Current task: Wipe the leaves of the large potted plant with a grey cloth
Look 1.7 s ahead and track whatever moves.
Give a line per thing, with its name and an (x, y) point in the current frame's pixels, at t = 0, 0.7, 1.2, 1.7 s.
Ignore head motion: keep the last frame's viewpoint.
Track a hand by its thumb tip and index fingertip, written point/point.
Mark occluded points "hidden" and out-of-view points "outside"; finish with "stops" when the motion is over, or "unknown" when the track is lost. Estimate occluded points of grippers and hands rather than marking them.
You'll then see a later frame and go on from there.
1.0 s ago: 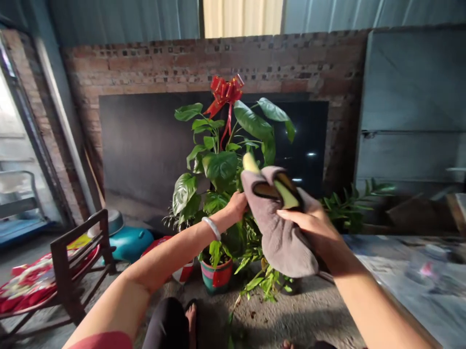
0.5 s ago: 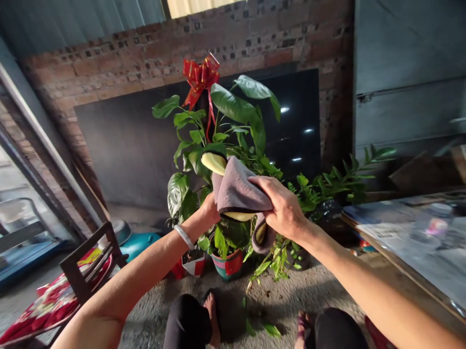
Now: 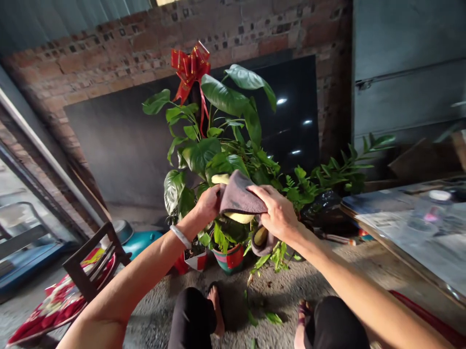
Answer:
grey and yellow cloth: (244, 204) (282, 235) (273, 229) (265, 222)
left hand: (226, 186)/(230, 182) (212, 195)/(217, 191) (219, 198)/(224, 196) (229, 199)/(234, 198)
right hand: (267, 209)/(248, 187) (289, 220)/(271, 209) unknown

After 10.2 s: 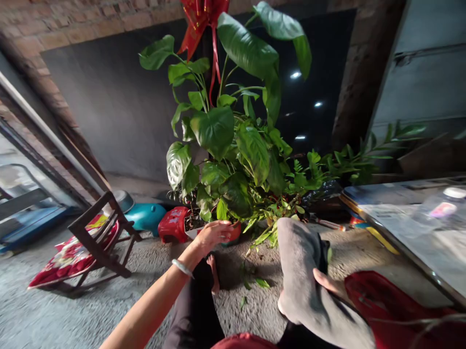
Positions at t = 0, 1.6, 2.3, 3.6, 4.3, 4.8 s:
grey and yellow cloth: hidden (307, 177) (306, 165) (304, 209) (317, 180) (307, 195)
left hand: (230, 223)/(228, 224) (234, 163)/(228, 169) (247, 168)/(240, 179) unknown

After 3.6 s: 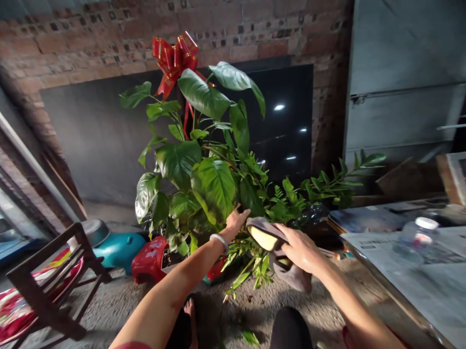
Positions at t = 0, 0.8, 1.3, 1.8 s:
grey and yellow cloth: (277, 247) (286, 213) (279, 231) (272, 221)
right hand: (287, 240)/(269, 223) (289, 216)/(285, 199) (284, 231)/(276, 211) (277, 213)/(275, 194)

